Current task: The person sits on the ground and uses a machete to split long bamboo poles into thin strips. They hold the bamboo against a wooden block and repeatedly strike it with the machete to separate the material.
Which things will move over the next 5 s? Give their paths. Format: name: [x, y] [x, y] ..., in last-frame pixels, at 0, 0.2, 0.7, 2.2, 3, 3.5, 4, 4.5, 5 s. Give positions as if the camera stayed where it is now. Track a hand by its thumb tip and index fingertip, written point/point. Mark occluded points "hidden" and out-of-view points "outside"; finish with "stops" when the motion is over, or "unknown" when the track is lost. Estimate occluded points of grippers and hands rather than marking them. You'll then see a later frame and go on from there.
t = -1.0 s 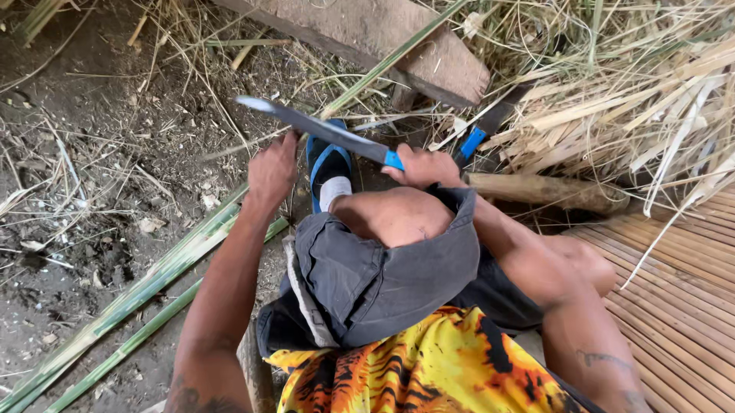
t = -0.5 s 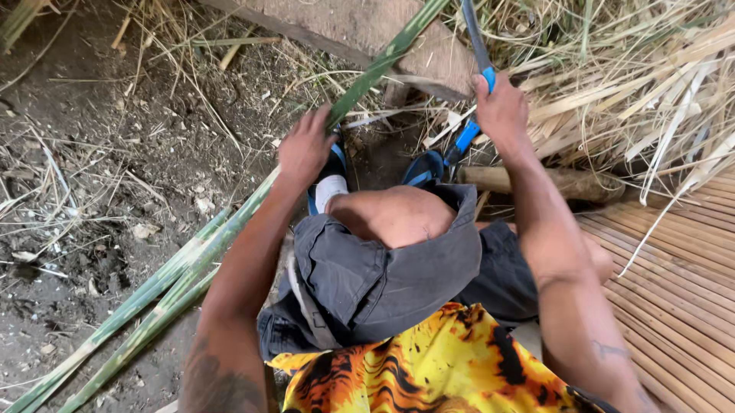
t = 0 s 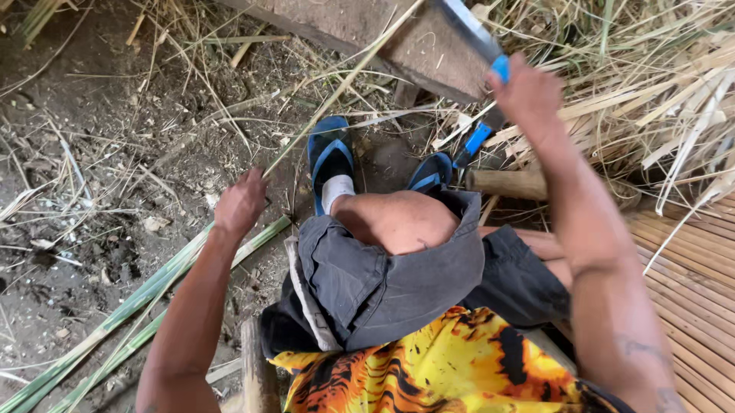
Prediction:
machete with blue handle: [477, 34] [557, 9] [532, 4] [518, 10] [503, 35] [485, 37] [493, 34] outside [482, 17]
long green and pale bamboo strip: [253, 189] [254, 187] [249, 204] [264, 196] [286, 184] [278, 187] [269, 179] [271, 183] [256, 182]
left hand: [267, 178]/[263, 170] [263, 183]/[259, 180] [260, 195]/[252, 200] [276, 202]/[258, 189] [327, 159]/[303, 154] [305, 169]/[288, 159] [295, 161]/[285, 162] [296, 162]/[287, 166] [294, 161]/[281, 176]
right hand: [485, 72]/[510, 79] [539, 33]/[555, 47] [523, 48]/[540, 40] [514, 36]/[536, 47] [503, 70]/[526, 78] [495, 74]/[518, 74] [497, 85]/[506, 86] [554, 8]/[559, 33] [488, 68]/[492, 60]

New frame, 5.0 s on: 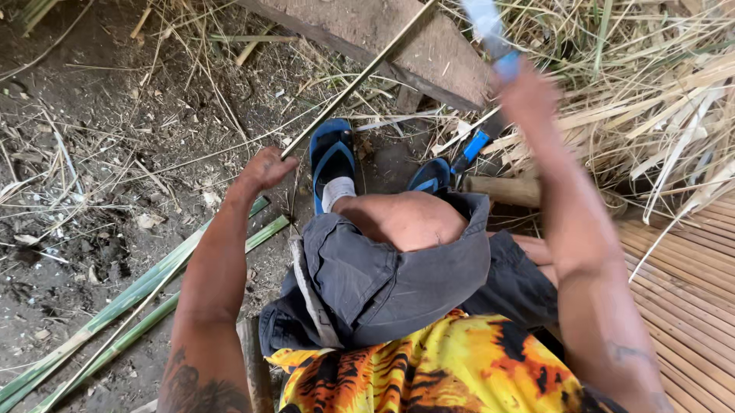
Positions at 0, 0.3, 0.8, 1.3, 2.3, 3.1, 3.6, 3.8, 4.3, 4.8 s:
machete with blue handle: [490, 29] [523, 25] [486, 52] [508, 40] [346, 130] [371, 96] [549, 22] [552, 28] [459, 33] [379, 25]
long green and pale bamboo strip: [258, 180] [273, 184] [273, 190] [270, 193] [278, 175] [262, 184] [238, 207] [262, 196] [230, 207] [126, 331]
left hand: [298, 160]/[284, 175] [308, 151]/[300, 155] [307, 162]/[302, 172] [300, 166]/[294, 173] [310, 147]/[305, 137] [284, 164]/[284, 160] [242, 210]/[239, 201] [286, 190]/[266, 163] [309, 145]/[297, 126] [257, 237]/[252, 233]
right hand: [494, 78]/[497, 70] [518, 65]/[532, 69] [485, 93]/[500, 98] [511, 89]/[532, 88] [402, 153]/[423, 141] [418, 145]/[433, 133] [532, 65]/[545, 75] [538, 68]/[547, 80] [461, 92]/[477, 90] [390, 89]/[397, 95]

